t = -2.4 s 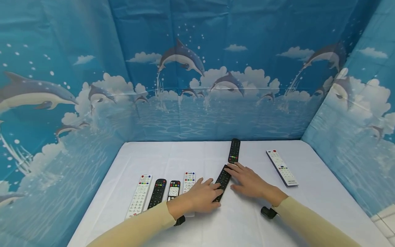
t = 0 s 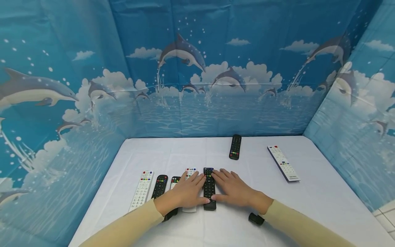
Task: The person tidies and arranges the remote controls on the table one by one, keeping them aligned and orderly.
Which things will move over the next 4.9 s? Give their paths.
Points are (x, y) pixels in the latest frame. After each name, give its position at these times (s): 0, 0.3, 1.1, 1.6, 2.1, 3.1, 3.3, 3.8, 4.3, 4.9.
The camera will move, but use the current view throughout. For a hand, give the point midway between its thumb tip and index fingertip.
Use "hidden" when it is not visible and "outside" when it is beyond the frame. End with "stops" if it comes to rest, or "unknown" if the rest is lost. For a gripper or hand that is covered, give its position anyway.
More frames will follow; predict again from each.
black rounded remote control: (235, 147) (235, 147) (235, 147) (235, 147) (233, 159) (233, 163) (233, 166) (234, 170) (231, 174) (228, 179)

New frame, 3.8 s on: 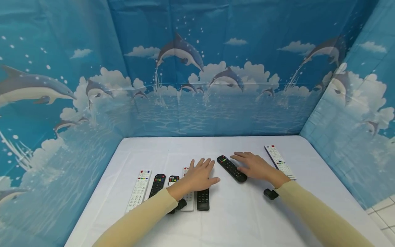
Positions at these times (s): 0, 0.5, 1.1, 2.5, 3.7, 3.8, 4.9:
black rounded remote control: (231, 169) (229, 173) (225, 177) (220, 186) stops
white remote control with dark sides: (280, 162) (280, 162) (280, 162) (280, 162) (278, 162) (275, 161) (253, 169)
left hand: (223, 170) (231, 172) (221, 177) (221, 186) unknown
right hand: (240, 162) (236, 168) (231, 174) unknown

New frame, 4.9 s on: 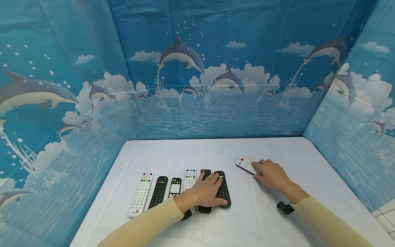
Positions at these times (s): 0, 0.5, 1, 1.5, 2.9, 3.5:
white remote control with dark sides: (255, 171) (253, 176) (247, 184) (247, 185) (237, 187) (237, 187)
right hand: (259, 170) (256, 176) (250, 180) (250, 175) (245, 183) (245, 184)

